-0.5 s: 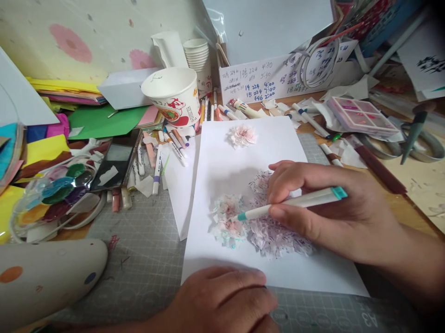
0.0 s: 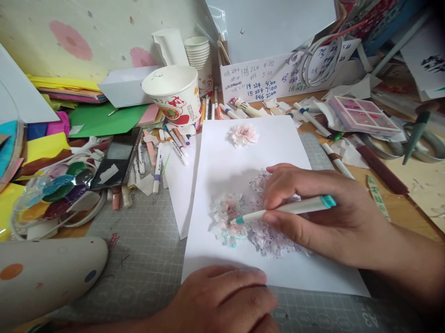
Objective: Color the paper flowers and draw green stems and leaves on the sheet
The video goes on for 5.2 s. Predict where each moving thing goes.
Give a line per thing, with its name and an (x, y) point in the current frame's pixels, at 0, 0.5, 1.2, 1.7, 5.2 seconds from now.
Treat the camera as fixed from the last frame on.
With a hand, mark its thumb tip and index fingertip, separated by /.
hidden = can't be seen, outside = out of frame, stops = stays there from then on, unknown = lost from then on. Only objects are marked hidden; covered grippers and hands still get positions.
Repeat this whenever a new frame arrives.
white marker with teal ends: (285, 211) (289, 209) (297, 213) (291, 210) (309, 195)
right hand: (263, 215)/(279, 220) (269, 216)/(284, 221) (271, 218)/(287, 226) (266, 215)/(281, 221) (280, 195)/(296, 206)

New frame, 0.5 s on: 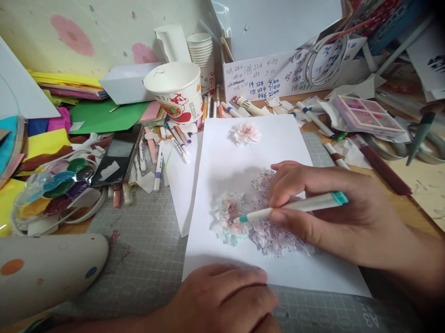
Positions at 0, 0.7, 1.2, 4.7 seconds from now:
white marker with teal ends: (292, 208) (300, 212) (295, 209) (313, 194)
left hand: (271, 327)/(266, 326) (267, 318)/(269, 325) (270, 324)/(270, 326) unknown
right hand: (272, 215)/(288, 220) (273, 216)/(290, 225) (269, 214)/(284, 220) (283, 194)/(299, 205)

